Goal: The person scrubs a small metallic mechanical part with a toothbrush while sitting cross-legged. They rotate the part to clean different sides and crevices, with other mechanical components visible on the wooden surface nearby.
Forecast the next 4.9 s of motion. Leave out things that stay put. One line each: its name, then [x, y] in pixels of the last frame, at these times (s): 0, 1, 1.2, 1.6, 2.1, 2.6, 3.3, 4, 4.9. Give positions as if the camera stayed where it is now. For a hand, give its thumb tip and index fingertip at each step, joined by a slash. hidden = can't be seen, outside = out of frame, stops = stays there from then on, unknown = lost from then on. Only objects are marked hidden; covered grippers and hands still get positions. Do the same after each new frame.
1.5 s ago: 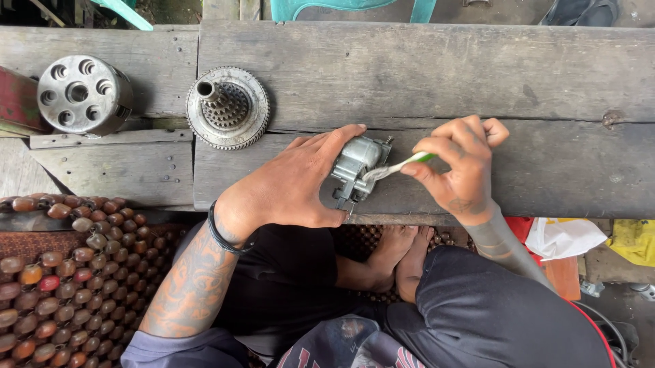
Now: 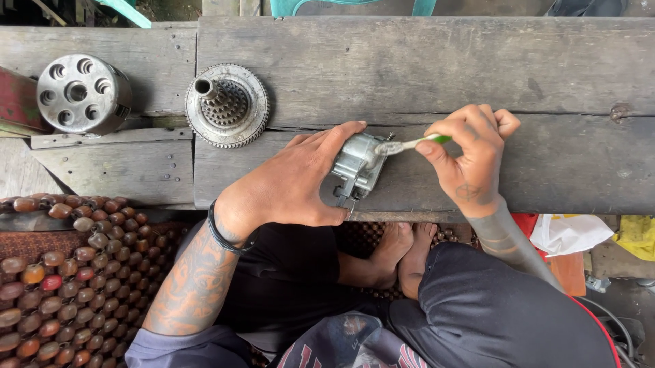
green and white toothbrush: [438, 139] [428, 157] [431, 157] [436, 163] [443, 168] [437, 161] [424, 158] [424, 152] [436, 143]
left hand: [335, 217]/[359, 124] [340, 216]/[359, 123] [337, 218]/[359, 123] [342, 220]/[358, 127] [360, 223]/[350, 126] [353, 208]/[351, 121] [326, 202]/[357, 121] [356, 195]/[359, 126] [324, 194]/[367, 145]
right hand: [409, 147]/[426, 139] [401, 169]/[418, 156] [405, 171]/[420, 154] [404, 177]/[424, 158] [403, 180]/[428, 157] [400, 172]/[426, 151] [397, 175]/[410, 153] [396, 172]/[411, 134] [408, 149]/[422, 147]

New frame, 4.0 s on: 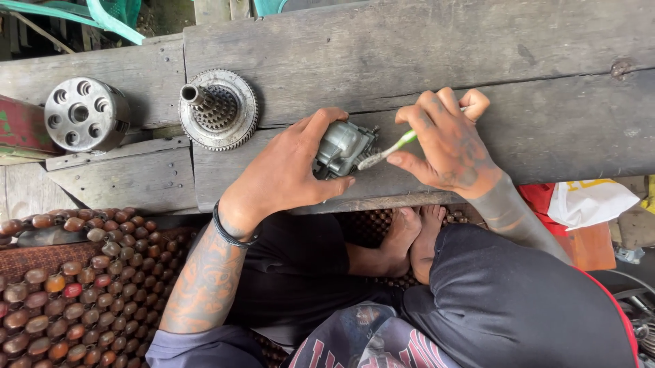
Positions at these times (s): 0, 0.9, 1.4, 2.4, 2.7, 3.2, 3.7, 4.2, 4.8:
small grey metal carburetor: [343, 149] [335, 154] [333, 155] [332, 150] [330, 149] [327, 137] [341, 130] [347, 128] [349, 127]
green and white toothbrush: [412, 135] [423, 124] [420, 127] [436, 119] [431, 127] [438, 121] [444, 114] [417, 142] [425, 136]
left hand: [346, 185]/[342, 116] [315, 186]/[351, 133] [315, 187]/[351, 134] [317, 180]/[349, 126] [313, 177]/[344, 124] [314, 167]/[335, 108] [332, 154]/[340, 92] [333, 149]/[341, 94] [345, 142]/[341, 95]
right hand: [384, 158]/[398, 119] [395, 134]/[411, 130] [393, 137]/[405, 135] [403, 129]/[419, 121] [402, 138]/[416, 129] [405, 132]/[424, 121] [410, 119]/[431, 115] [381, 155]/[403, 139] [393, 144]/[413, 134]

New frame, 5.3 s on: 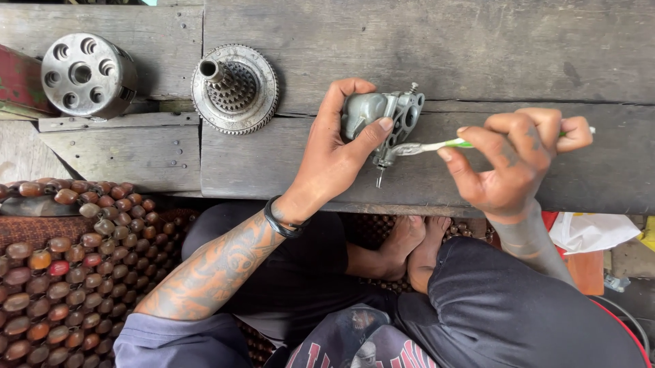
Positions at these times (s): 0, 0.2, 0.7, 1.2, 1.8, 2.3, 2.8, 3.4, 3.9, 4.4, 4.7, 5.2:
green and white toothbrush: [472, 142] [478, 135] [476, 133] [475, 135] [478, 138] [477, 133] [466, 136] [456, 147] [453, 144] [455, 143] [475, 136] [479, 132]
left hand: [385, 128]/[375, 91] [377, 120]/[360, 95] [371, 117]/[354, 96] [376, 120]/[357, 99] [383, 120]/[360, 96] [389, 119]/[366, 100] [387, 122]/[365, 98] [375, 113]/[360, 96] [367, 116]/[359, 99] [368, 116]/[359, 100] [369, 115]/[359, 98] [359, 114]/[356, 99]
right hand: [439, 144]/[458, 136] [442, 135]/[464, 132] [438, 132]/[459, 131] [440, 135]/[459, 132] [427, 141]/[449, 137] [430, 137]/[452, 134] [431, 144]/[450, 134] [423, 155]/[437, 143] [422, 151]/[438, 144] [425, 148]/[440, 143] [437, 134]/[459, 131] [449, 135]/[461, 130]

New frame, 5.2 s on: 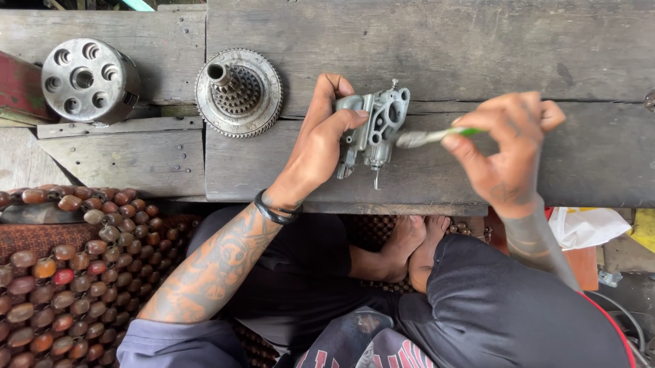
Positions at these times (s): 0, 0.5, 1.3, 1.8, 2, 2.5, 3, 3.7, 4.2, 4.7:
small grey metal carburetor: [374, 125] [376, 126] [376, 128] [374, 135] [373, 135] [365, 132] [369, 135] [370, 135] [369, 140] [386, 160]
green and white toothbrush: [469, 131] [461, 128] [453, 134] [434, 156] [459, 138] [474, 125] [478, 116] [447, 143] [489, 127] [495, 123]
left hand: [353, 116]/[351, 102] [355, 115]/[365, 103] [372, 110]/[371, 106] [372, 115]/[372, 113] [372, 115]/[370, 115] [360, 105]/[370, 108] [364, 106]/[373, 114] [363, 105]/[373, 115] [374, 117]/[377, 119] [378, 132]/[384, 138]
right hand: [440, 134]/[452, 130] [431, 132]/[445, 126] [421, 139]/[433, 133] [406, 169]/[421, 152] [427, 143]/[444, 139] [442, 123]/[456, 117] [443, 110]/[458, 107] [412, 150]/[429, 135] [456, 125]/[472, 116] [463, 121]/[472, 121]

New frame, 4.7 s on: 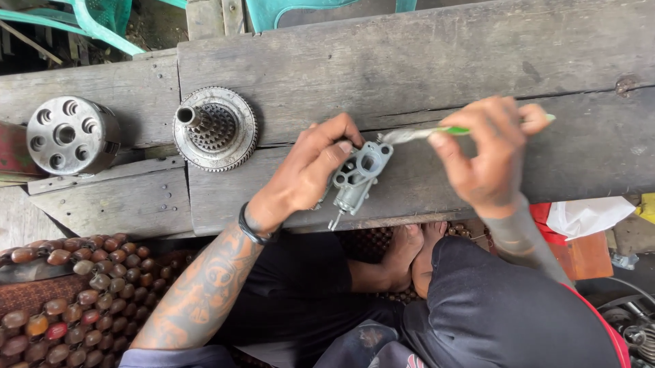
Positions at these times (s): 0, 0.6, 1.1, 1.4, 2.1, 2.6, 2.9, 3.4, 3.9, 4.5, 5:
small grey metal carburetor: [358, 175] [374, 189] [371, 192] [371, 195] [364, 198] [366, 197] [365, 197] [370, 195] [370, 193] [365, 193] [363, 196]
green and white toothbrush: [460, 130] [466, 144] [434, 174] [437, 149] [434, 159] [441, 177] [458, 163] [491, 180] [494, 108] [448, 141] [448, 137]
left hand: [347, 150]/[355, 154] [356, 174]/[372, 168] [345, 162]/[374, 172] [342, 163]/[373, 172] [338, 164]/[364, 174] [339, 165]/[365, 175] [341, 165]/[364, 173] [349, 164]/[368, 169] [354, 162]/[368, 165] [349, 166]/[361, 169] [350, 166]/[361, 169]
right hand: [428, 130]/[439, 129] [446, 150]/[457, 145] [402, 188]/[415, 176] [404, 170]/[419, 161] [401, 171]/[414, 162] [413, 180]/[428, 170] [425, 173]/[439, 164] [445, 171]/[454, 174] [457, 123]/[463, 121] [445, 143]/[444, 147] [435, 133]/[447, 145]

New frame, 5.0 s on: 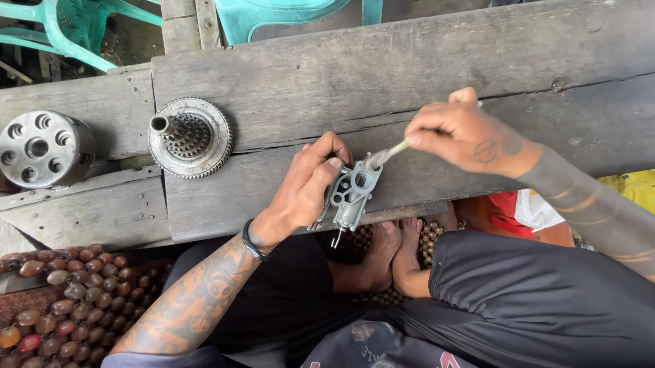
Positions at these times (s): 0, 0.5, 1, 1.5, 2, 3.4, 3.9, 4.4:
green and white toothbrush: [425, 134] [433, 94] [393, 129] [398, 128] [442, 123] [391, 171] [380, 171] [398, 161]
left hand: [337, 162]/[347, 165] [343, 165]/[348, 168] [346, 166]/[351, 166] [346, 164]/[351, 167] [343, 162]/[350, 170] [335, 152]/[353, 170] [339, 155]/[357, 157] [340, 158]/[354, 162]
right hand: [413, 130]/[424, 142] [423, 92]/[426, 113] [374, 153]/[372, 160] [393, 137]/[379, 154] [418, 150]/[441, 138] [358, 183]/[387, 179] [393, 151]/[391, 181] [386, 158]/[407, 170]

